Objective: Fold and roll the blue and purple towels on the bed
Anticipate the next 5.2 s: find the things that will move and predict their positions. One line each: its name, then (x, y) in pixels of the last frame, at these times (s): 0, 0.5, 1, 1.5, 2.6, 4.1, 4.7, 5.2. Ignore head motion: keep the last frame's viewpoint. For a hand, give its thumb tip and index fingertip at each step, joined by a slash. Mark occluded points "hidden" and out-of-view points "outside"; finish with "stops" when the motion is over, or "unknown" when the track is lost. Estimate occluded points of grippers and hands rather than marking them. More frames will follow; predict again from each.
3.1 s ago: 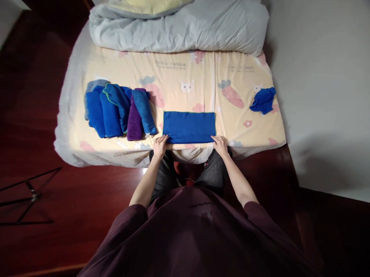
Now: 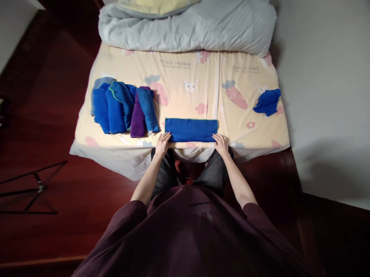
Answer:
left hand: (168, 142)/(173, 135) (165, 141)/(169, 136) (164, 136)/(163, 135) (163, 137)/(163, 135) (170, 141)/(171, 136) (164, 131)/(164, 131) (165, 131)/(165, 131) (177, 142)/(176, 142)
right hand: (216, 142)/(210, 137) (217, 140)/(213, 136) (217, 136)/(217, 134) (216, 136)/(218, 135) (213, 140)/(211, 138) (217, 134)/(217, 138) (216, 137)/(217, 140) (216, 138)/(213, 135)

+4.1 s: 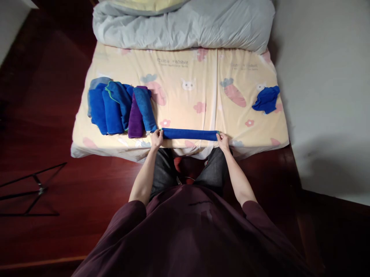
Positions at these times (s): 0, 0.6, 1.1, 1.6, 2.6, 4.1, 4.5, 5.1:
blue towel with green trim: (190, 135) (190, 136) (189, 135) (189, 134) (181, 107) (137, 110) (135, 110) (137, 124)
left hand: (162, 130)/(163, 131) (163, 131)/(163, 131) (175, 142)/(174, 142) (177, 125)/(176, 127) (181, 104)/(175, 96) (131, 112)/(121, 104) (131, 113)/(121, 105) (150, 145)/(147, 136)
right hand: (216, 133)/(216, 136) (215, 136)/(216, 139) (215, 137)/(212, 134) (214, 139)/(211, 136) (174, 127)/(182, 122) (128, 127)/(136, 122) (126, 127)/(134, 121) (154, 142)/(163, 126)

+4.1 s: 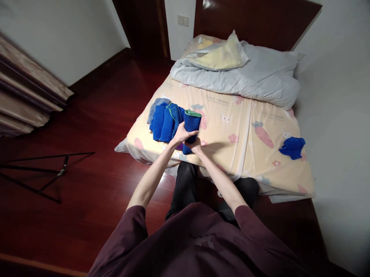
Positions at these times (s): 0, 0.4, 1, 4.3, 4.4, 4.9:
blue towel with green trim: (191, 129) (190, 129) (185, 140) stops
plain blue towel with white tag: (293, 148) (293, 148) (293, 148) (289, 146) (287, 145) (291, 187)
left hand: (197, 132)/(191, 124) (198, 133)/(191, 125) (193, 160)/(193, 152) (218, 185)/(216, 188) (229, 177)/(227, 178) (353, 189)/(354, 168)
right hand: (182, 141)/(188, 138) (181, 141)/(187, 137) (193, 158)/(201, 147) (308, 138)/(305, 135) (323, 134)/(319, 131) outside

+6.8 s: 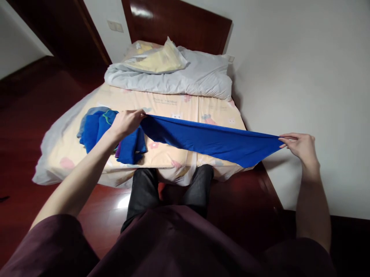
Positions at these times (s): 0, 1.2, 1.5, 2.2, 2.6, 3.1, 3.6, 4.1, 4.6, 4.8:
plain blue towel with white tag: (208, 142) (193, 137) (193, 141) (196, 138) (196, 138) (196, 138) (196, 138) (196, 138) (201, 144) (194, 146)
left hand: (144, 116)/(143, 116) (152, 149)/(155, 150) (151, 157)/(154, 158) (185, 147)/(185, 141) (184, 148)/(184, 143) (165, 148)/(159, 142) (207, 153)/(207, 147) (181, 139)/(180, 134) (162, 124)/(160, 123) (173, 135)/(173, 131)

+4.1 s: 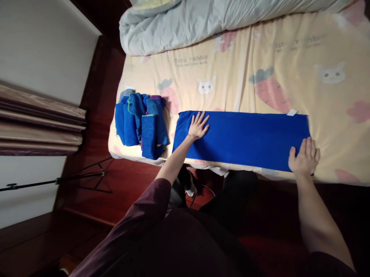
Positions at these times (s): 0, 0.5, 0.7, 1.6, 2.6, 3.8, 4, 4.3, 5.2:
plain blue towel with white tag: (239, 139) (240, 139) (227, 139) stops
left hand: (209, 126)/(210, 116) (183, 104)/(181, 103) (199, 120)/(200, 113) (189, 121)/(185, 112) (191, 141)/(189, 131) (189, 192)/(192, 188) (189, 192)/(192, 190) (197, 182)/(201, 180) (239, 118)/(242, 111)
right hand: (292, 150)/(306, 139) (292, 151)/(306, 138) (292, 151)/(305, 138) (215, 126)/(217, 114) (277, 146)/(285, 135) (229, 169)/(227, 168) (229, 167)/(227, 166) (231, 164)/(231, 162) (230, 161)/(229, 159)

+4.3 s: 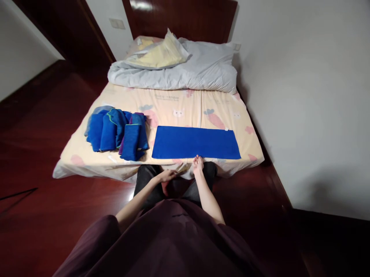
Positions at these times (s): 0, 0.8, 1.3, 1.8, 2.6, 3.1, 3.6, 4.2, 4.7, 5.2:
plain blue towel with white tag: (196, 143) (196, 143) (195, 144) (195, 143) (198, 139) (208, 107) (189, 118) (174, 142) (171, 109) (174, 132)
left hand: (175, 175)/(178, 175) (201, 131)/(202, 128) (202, 131)/(201, 128) (201, 128)/(200, 127) (202, 107)/(202, 106) (188, 66)/(183, 62) (158, 77)/(155, 74) (136, 115)/(137, 113) (145, 91)/(143, 90) (157, 146)/(156, 145)

